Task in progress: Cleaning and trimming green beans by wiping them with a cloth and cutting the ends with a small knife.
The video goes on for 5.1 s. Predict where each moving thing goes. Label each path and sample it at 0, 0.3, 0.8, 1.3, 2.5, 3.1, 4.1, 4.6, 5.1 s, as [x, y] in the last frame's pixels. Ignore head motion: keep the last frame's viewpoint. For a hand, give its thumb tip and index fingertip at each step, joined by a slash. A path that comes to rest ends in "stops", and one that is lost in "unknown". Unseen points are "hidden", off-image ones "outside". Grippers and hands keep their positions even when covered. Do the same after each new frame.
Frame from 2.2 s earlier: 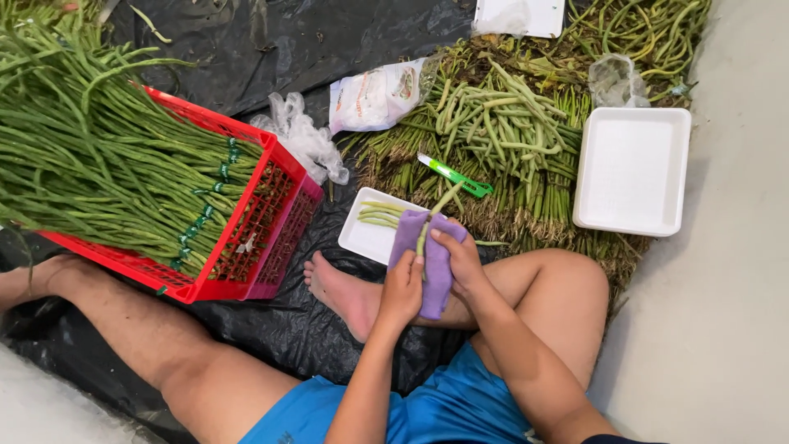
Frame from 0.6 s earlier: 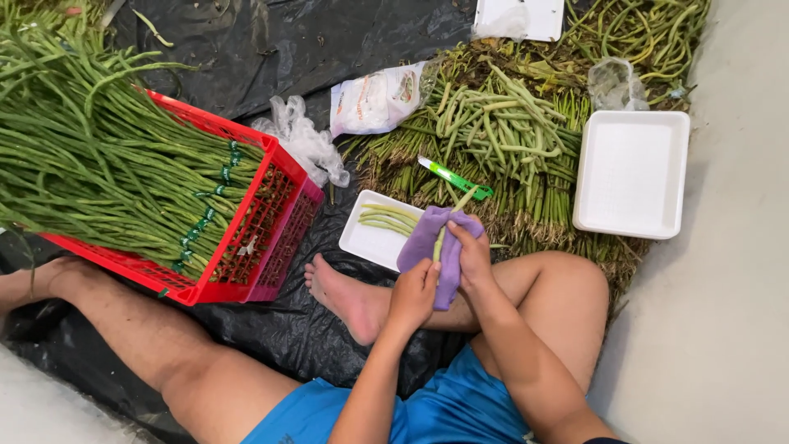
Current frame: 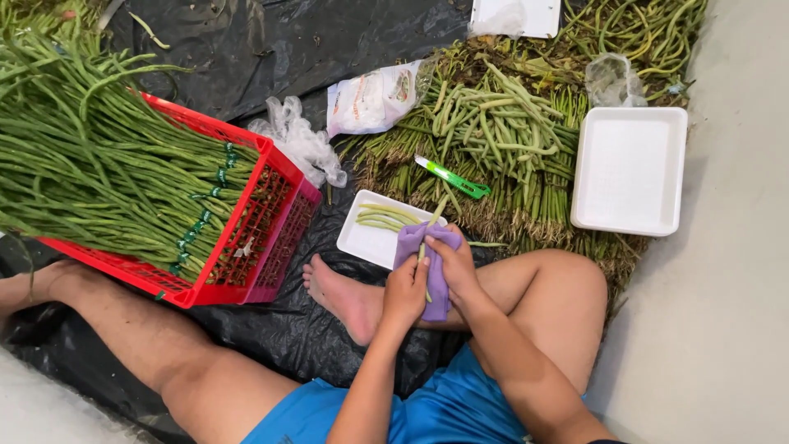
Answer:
purple cloth: [429, 264] [446, 249] [455, 241] [444, 240] [423, 266] [428, 263] [428, 263] [422, 265] [421, 274]
pale green bean: [424, 244] [442, 257] [430, 254] [397, 233] [411, 238] [423, 231] [420, 232] [415, 242] [406, 258]
left hand: [426, 259]/[428, 278] [443, 270]/[439, 289] [426, 269]/[431, 285] [380, 251]/[392, 258] [422, 269]/[423, 257] [420, 269]/[418, 262] [411, 264]/[412, 262] [394, 255]/[397, 263] [397, 253]/[393, 248]
right hand: [422, 236]/[434, 239] [452, 217]/[465, 223] [468, 208]/[478, 218] [452, 214]/[461, 221] [408, 249]/[420, 245] [416, 241]/[430, 238] [413, 244]/[428, 241] [409, 249]/[422, 244] [398, 264]/[411, 255]

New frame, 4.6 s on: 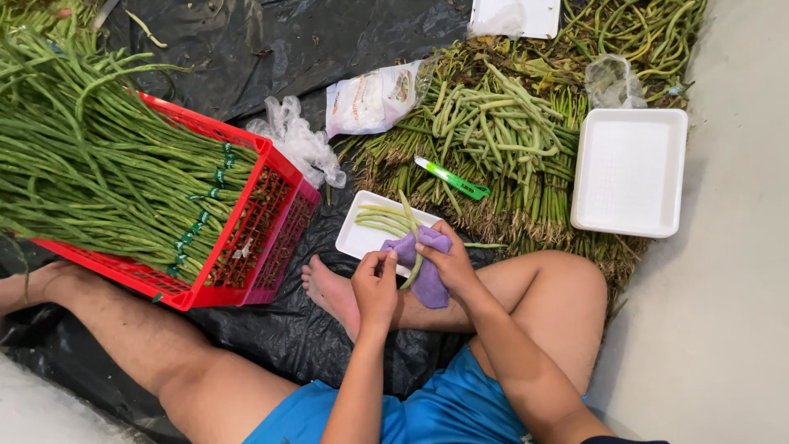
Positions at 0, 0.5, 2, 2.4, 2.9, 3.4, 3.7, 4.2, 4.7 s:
purple cloth: [423, 264] [422, 274] [416, 282] [423, 275] [431, 287] [410, 333] [410, 333] [420, 340] [420, 339]
pale green bean: [415, 241] [407, 258] [361, 250] [361, 247] [350, 250] [395, 237] [395, 234] [392, 243] [394, 240]
left hand: [394, 254]/[397, 262] [398, 252]/[393, 247] [341, 245]/[339, 246] [337, 248]/[333, 247] [322, 251]/[325, 250] [372, 250]/[374, 243] [377, 249]/[375, 241] [370, 244]/[374, 242] [369, 237]/[377, 237]
right hand: [409, 248]/[423, 243] [399, 263]/[411, 254] [401, 273]/[409, 262] [408, 262]/[416, 252] [413, 282]/[418, 266] [393, 335]/[384, 316] [393, 327]/[389, 306] [400, 322]/[397, 301] [403, 316]/[399, 296]

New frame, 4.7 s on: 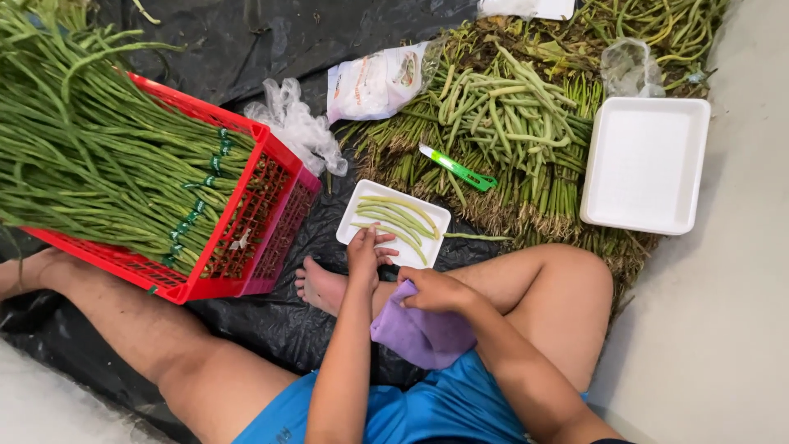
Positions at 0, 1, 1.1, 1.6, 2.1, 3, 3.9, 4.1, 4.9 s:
purple cloth: [420, 331] [420, 315] [421, 315] [419, 312] stops
left hand: [369, 228]/[377, 227] [384, 235]/[376, 227] [383, 235]/[377, 228] [385, 235]/[380, 229] [381, 236]/[365, 219] [382, 245]/[393, 228] [392, 242]/[403, 226] [404, 243]/[407, 221] [422, 235]/[419, 207]
right hand: [403, 308]/[400, 288] [425, 261]/[416, 251] [421, 257]/[416, 246] [416, 253]/[420, 251] [418, 252]/[425, 248] [422, 251]/[421, 241] [421, 246]/[423, 237] [422, 246]/[423, 237] [427, 252]/[426, 244]

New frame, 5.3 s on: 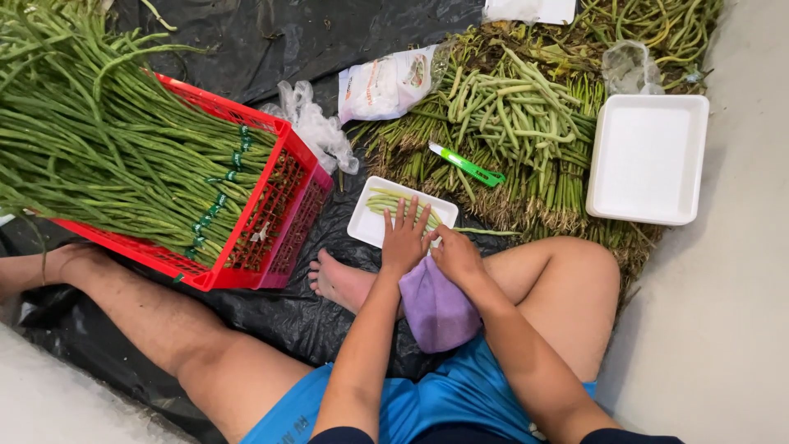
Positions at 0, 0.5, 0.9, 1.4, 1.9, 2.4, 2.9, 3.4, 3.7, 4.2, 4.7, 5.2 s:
purple cloth: [438, 306] [439, 296] [424, 283] [430, 297] [445, 302] [441, 302] [432, 301] [406, 305] stops
left hand: [434, 233]/[430, 205] [419, 231]/[416, 208] [367, 249]/[406, 248] [398, 266]/[411, 267] [439, 279]/[433, 273] [435, 268]/[433, 269] [421, 258]/[415, 261] [392, 270]/[377, 264] [388, 263]/[376, 265] [386, 260]/[377, 265] [388, 260]/[378, 266] [396, 268]/[386, 271]
right hand: [437, 252]/[435, 242] [423, 244]/[423, 230] [428, 225]/[431, 214] [442, 237]/[439, 224] [451, 238]/[457, 234] [439, 254]/[444, 247] [437, 269]/[444, 262] [423, 286]/[422, 273] [422, 280]/[420, 268] [421, 279]/[418, 265] [425, 279]/[417, 264] [464, 224]/[459, 207]

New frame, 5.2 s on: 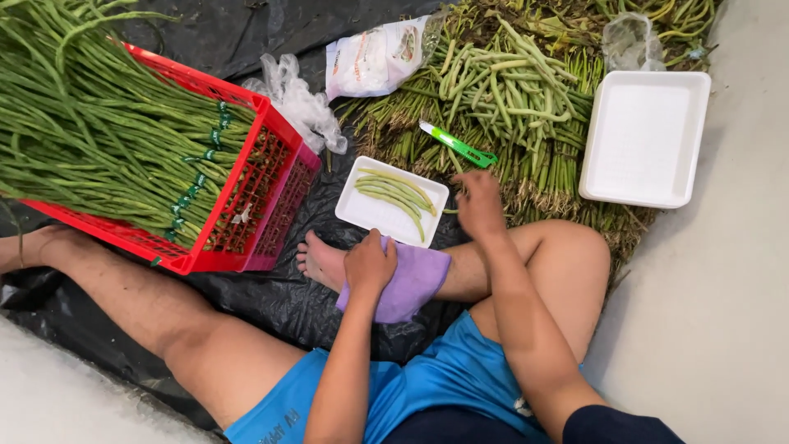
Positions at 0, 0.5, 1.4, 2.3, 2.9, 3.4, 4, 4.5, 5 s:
short green bean: [456, 164] [458, 168] hidden [370, 225] [374, 227] [376, 217] [390, 221] [394, 225] [386, 218]
small green knife: [457, 144] [457, 144] [457, 144] [457, 144] [449, 167] [440, 190] [428, 194] stops
left hand: [390, 242]/[380, 246] [390, 240]/[380, 244] [394, 234]/[385, 223] [379, 224]/[390, 228] [379, 228]/[390, 231] [380, 231]/[382, 215] [387, 232]/[393, 223] [389, 235]/[399, 230] [383, 230]/[391, 221]
right hand: [459, 198]/[454, 180] [461, 177]/[473, 170] [423, 210]/[420, 205] [428, 208]/[429, 195] [463, 178]/[469, 172] [443, 209]/[447, 198] [430, 209]/[428, 195] [429, 211]/[427, 195] [427, 210]/[423, 190]

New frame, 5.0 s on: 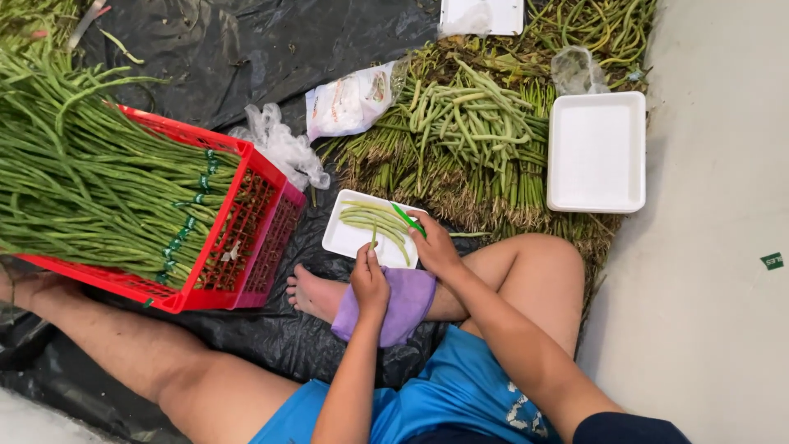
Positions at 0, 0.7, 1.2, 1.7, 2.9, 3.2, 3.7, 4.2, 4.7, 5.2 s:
small green knife: [408, 220] [400, 224] [404, 221] [402, 224] [399, 223] [399, 224] [407, 222] [396, 225] [390, 234] [391, 233]
right hand: [411, 231]/[405, 213] [405, 235]/[399, 221] [407, 237]/[408, 220] [403, 237]/[404, 224] [403, 234]/[400, 221] [404, 235]/[401, 222] [410, 231]/[406, 216] [403, 235]/[397, 222] [399, 240]/[392, 229] [400, 242]/[395, 230]

